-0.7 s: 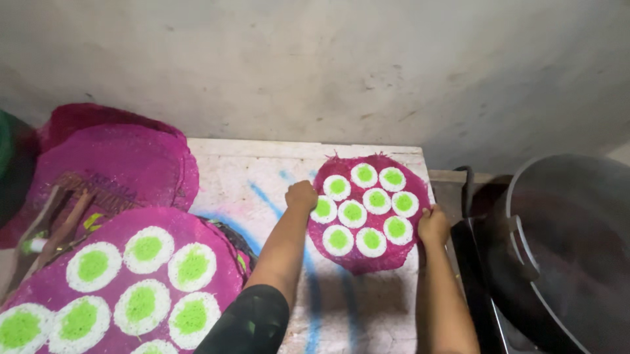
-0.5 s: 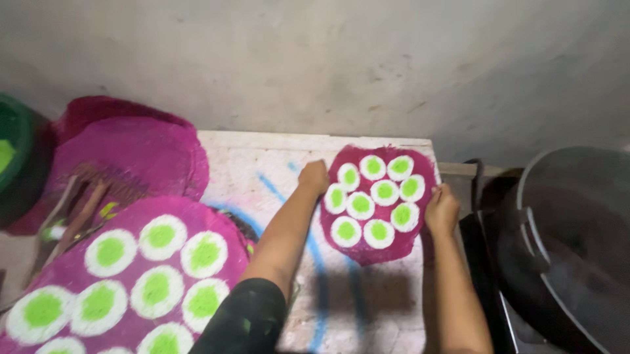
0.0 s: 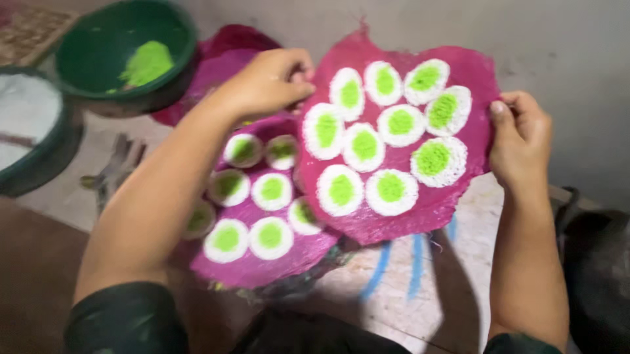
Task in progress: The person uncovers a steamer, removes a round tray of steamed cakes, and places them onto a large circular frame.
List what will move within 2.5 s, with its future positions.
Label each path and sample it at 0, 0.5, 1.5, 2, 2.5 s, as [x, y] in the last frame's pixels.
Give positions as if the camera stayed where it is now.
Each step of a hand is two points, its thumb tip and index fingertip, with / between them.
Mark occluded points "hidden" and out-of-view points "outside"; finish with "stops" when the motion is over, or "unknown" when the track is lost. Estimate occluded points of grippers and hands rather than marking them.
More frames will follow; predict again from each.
pink mesh liner with ten green-and-white cakes: [392, 138] [263, 191] [287, 191] [272, 184] [347, 237]
stacked round steamer rack of cakes with cord handles: [264, 211] [264, 211] [263, 213] [239, 209] [333, 296]
left hand: [307, 91]/[303, 86] [170, 180]/[168, 177] [126, 176]/[131, 171] [155, 111]/[170, 97] [230, 181]/[237, 157]
right hand: [495, 104]/[489, 107] [332, 148]/[331, 148] [390, 226]/[382, 226] [367, 218]/[370, 209] [473, 295]/[470, 290]

